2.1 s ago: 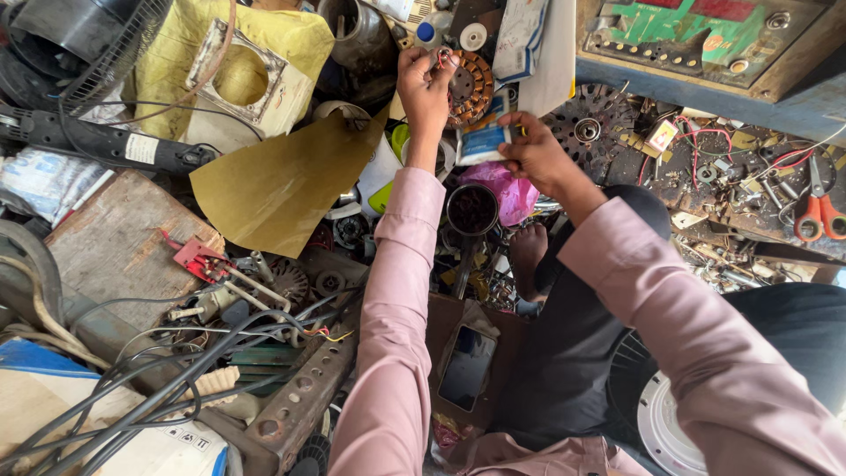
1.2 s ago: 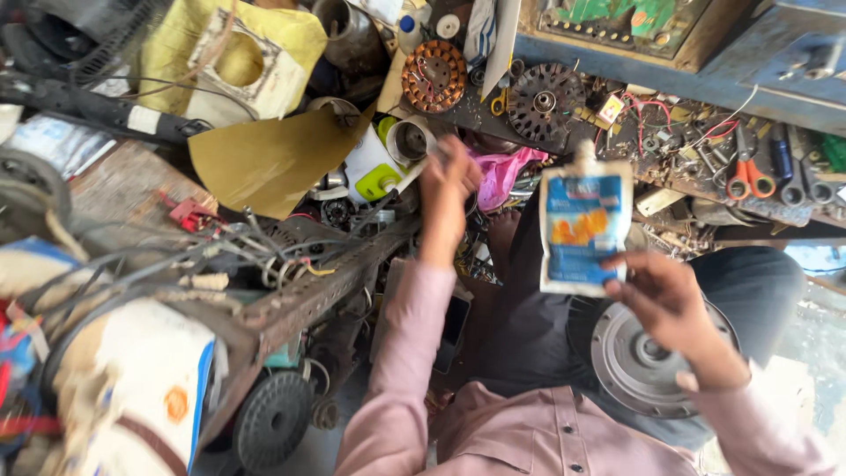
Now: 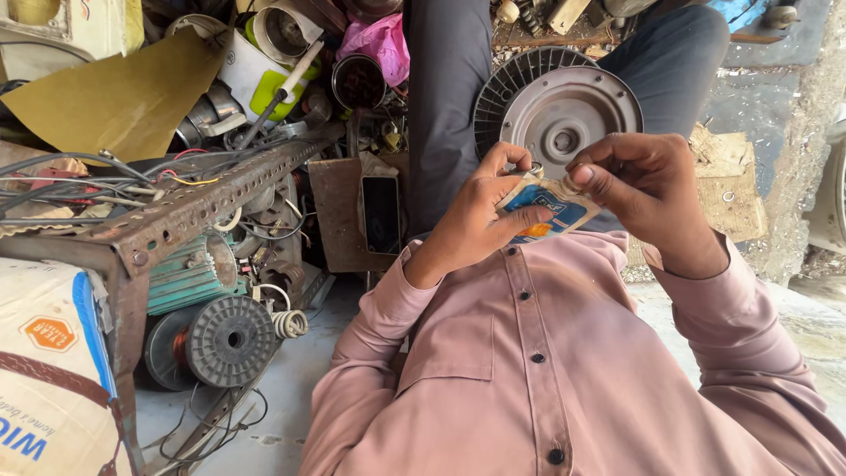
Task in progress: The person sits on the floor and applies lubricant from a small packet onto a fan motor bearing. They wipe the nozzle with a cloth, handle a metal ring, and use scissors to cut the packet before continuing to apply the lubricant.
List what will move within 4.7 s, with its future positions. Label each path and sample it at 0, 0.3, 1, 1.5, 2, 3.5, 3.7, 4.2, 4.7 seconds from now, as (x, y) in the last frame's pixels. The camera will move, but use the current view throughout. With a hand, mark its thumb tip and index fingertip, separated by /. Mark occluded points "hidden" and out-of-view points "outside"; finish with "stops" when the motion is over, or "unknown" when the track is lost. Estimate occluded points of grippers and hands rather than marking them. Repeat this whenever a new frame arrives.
blue and white grease pouch: (545, 209) (539, 224) (543, 223) (518, 211) (550, 201) (571, 211) (572, 216) stops
left hand: (552, 218)/(545, 194) (551, 222)/(546, 198) (556, 222)/(549, 196) (526, 197)/(528, 180) (556, 189)/(550, 170) (563, 203)/(562, 187) stops
right hand: (580, 176)/(577, 174) (582, 185)/(572, 172) (585, 193)/(581, 170) (585, 159)/(575, 150) (563, 203)/(562, 183) (578, 200)/(576, 186) (577, 205)/(574, 191) stops

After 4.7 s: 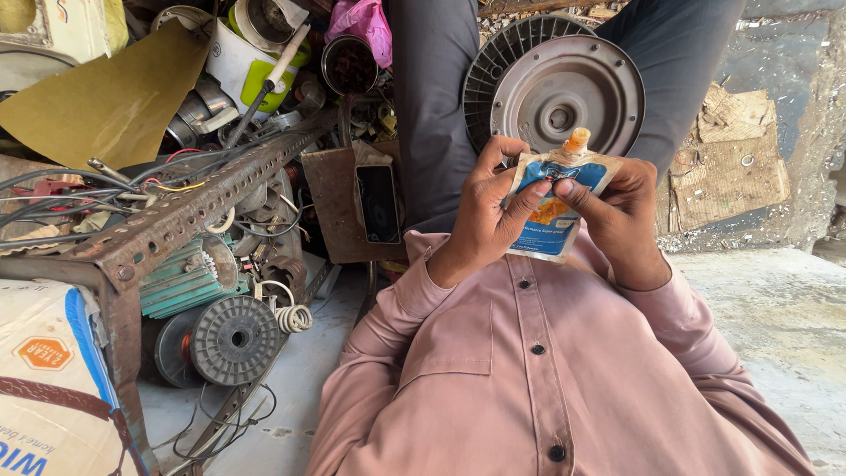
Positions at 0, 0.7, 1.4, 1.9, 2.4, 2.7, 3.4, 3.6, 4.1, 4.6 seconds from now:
blue and white grease pouch: (554, 205) (554, 206) (555, 210) (556, 212) (553, 212) (555, 215) (549, 212) (541, 208) (498, 238) (505, 243)
left hand: (546, 185)/(549, 169) (548, 187)/(548, 173) (551, 199)/(550, 180) (553, 198)/(550, 182) (551, 196)/(550, 182) (552, 199)/(550, 185) (546, 194)/(545, 181) (531, 197)/(522, 191) (486, 201)/(498, 216) (494, 215)/(504, 226)
right hand: (560, 185)/(556, 173) (558, 186)/(556, 177) (561, 196)/(560, 178) (560, 190)/(559, 179) (559, 194)/(565, 174) (561, 198)/(569, 172) (618, 187)/(591, 136) (673, 219)/(608, 121) (597, 199)/(580, 155) (595, 200)/(583, 179)

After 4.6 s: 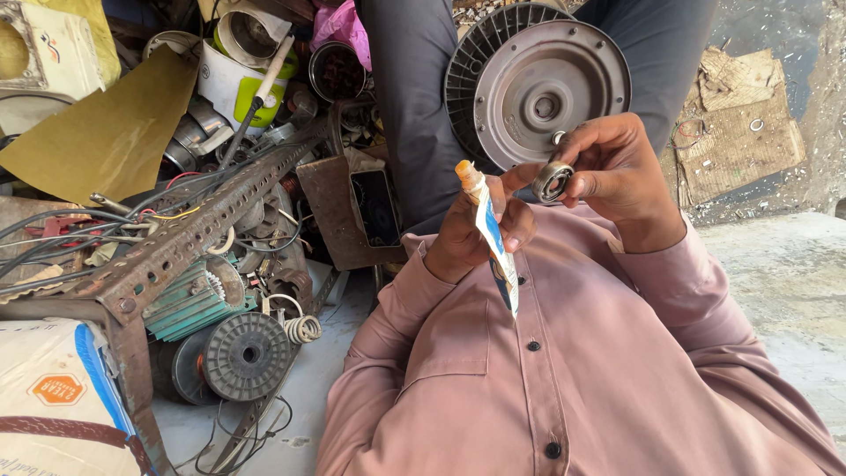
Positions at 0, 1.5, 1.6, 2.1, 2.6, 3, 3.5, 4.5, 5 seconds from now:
blue and white grease pouch: (492, 238) (492, 180) (490, 180) (510, 191) (517, 191) (514, 189) (516, 196) (399, 187) (412, 183)
steel ball bearing: (554, 182) (583, 120) (569, 108) stops
dirty brown rag: hidden hidden hidden hidden hidden hidden hidden (605, 214) (641, 200)
left hand: (477, 211)/(490, 220) (472, 159)/(480, 143) (471, 162)/(482, 144) (496, 164)/(501, 147) (480, 161)/(506, 153) (480, 159)/(504, 158) (480, 164)/(509, 163) (352, 170)/(372, 145) (385, 161)/(377, 133)
right hand: (577, 184)/(564, 164) (581, 137)/(592, 101) (581, 138)/(591, 101) (557, 178)/(555, 131) (550, 150)/(540, 146) (548, 149)/(536, 143) (549, 138)/(538, 146) (717, 137)/(714, 134) (636, 196)/(641, 193)

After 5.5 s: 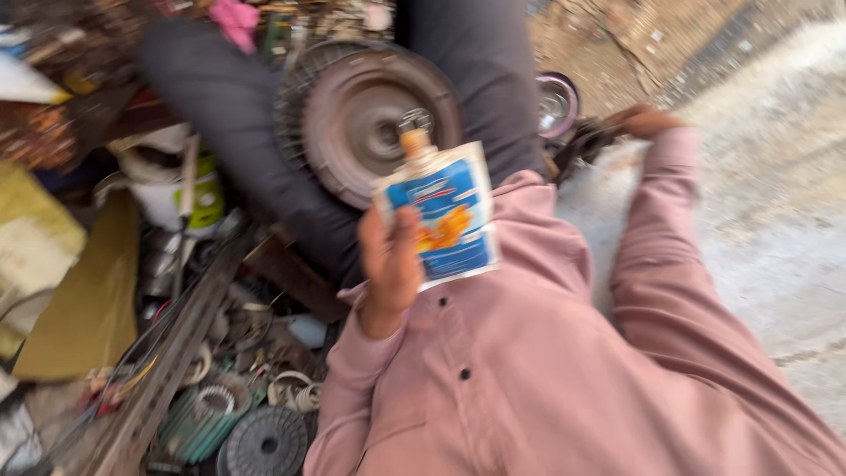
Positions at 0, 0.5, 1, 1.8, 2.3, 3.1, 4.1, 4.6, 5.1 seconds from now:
blue and white grease pouch: (440, 218) (457, 231) (433, 211) (430, 207) (422, 213) (431, 212) (430, 221) (422, 217) (423, 215)
dirty brown rag: (586, 141) (590, 91) (442, 195) (450, 187) (440, 204) (450, 192) (455, 179) (452, 190) (444, 197)
left hand: (404, 210)/(421, 195) (429, 231)/(444, 205) (434, 216)/(427, 190) (423, 210)/(415, 189) (416, 214)/(413, 197) (419, 208)/(419, 193) (414, 218)/(413, 198) (412, 224)/(409, 200) (418, 219)/(415, 198)
right hand: (590, 134)/(584, 125) (600, 153)/(598, 133) (465, 207)/(434, 197) (457, 190)/(435, 189) (439, 218)/(413, 210) (456, 205)/(428, 197) (440, 180)/(440, 182) (438, 190)/(433, 188) (431, 203)/(419, 195)

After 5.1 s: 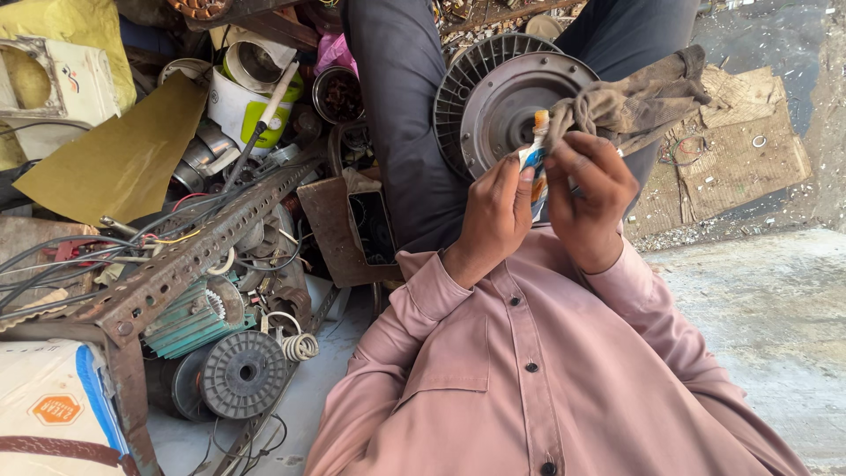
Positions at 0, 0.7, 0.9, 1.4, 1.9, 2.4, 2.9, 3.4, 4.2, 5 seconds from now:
blue and white grease pouch: (534, 168) (533, 167) (533, 167) (535, 171) (532, 172) (534, 182) (532, 188) (536, 183) (491, 212) (493, 210)
dirty brown rag: (631, 103) (628, 113) (629, 112) (637, 104) (632, 108) (639, 107) (639, 104) (636, 110) (652, 120) (616, 116)
left hand: (529, 169)/(532, 152) (530, 173)/(530, 157) (530, 173)/(530, 157) (526, 175)/(526, 158) (529, 176)/(528, 156) (522, 178)/(522, 159) (514, 174)/(521, 164) (523, 176)/(522, 160) (466, 154)/(497, 167) (500, 166)/(522, 146)
right hand: (552, 156)/(552, 140) (549, 172)/(543, 157) (550, 167)/(544, 154) (561, 158)/(560, 147) (550, 166)/(549, 153) (558, 157)/(558, 146) (601, 146)/(597, 142) (577, 168)/(568, 149) (680, 166)/(670, 168) (513, 221)/(514, 184)

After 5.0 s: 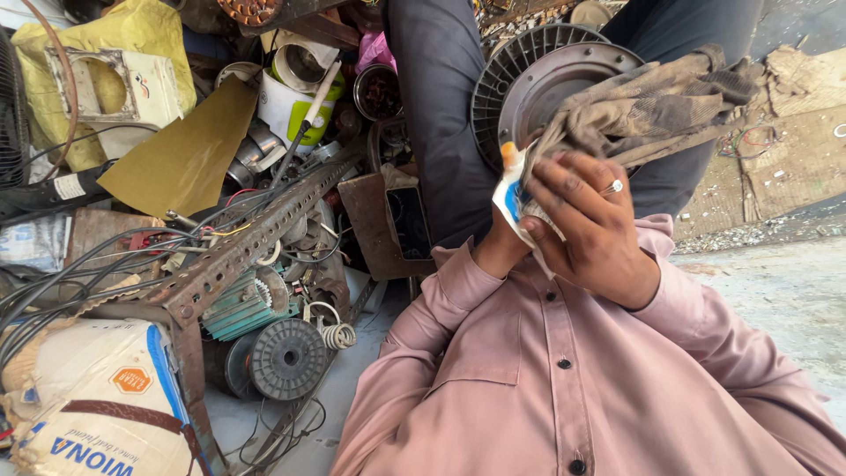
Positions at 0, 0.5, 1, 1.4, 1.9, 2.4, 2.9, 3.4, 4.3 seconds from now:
blue and white grease pouch: (518, 209) (549, 186) (551, 171) (539, 139) (534, 105) (521, 95) outside (523, 87) (527, 86)
small white pouch cap: hidden hidden hidden hidden hidden hidden (520, 52) outside outside
steel ball bearing: (596, 132) (596, 132) (596, 132) hidden hidden hidden (535, 33) outside outside
round metal fan motor cover: (571, 111) (571, 111) (571, 111) (571, 111) (571, 111) (548, 108) (532, 31) outside outside
left hand: (525, 165)/(547, 144) (518, 154)/(519, 161) (496, 150)/(508, 150) (477, 159)/(490, 149) (460, 151)/(458, 136) (490, 137)/(475, 111) (464, 63)/(460, 37) outside outside

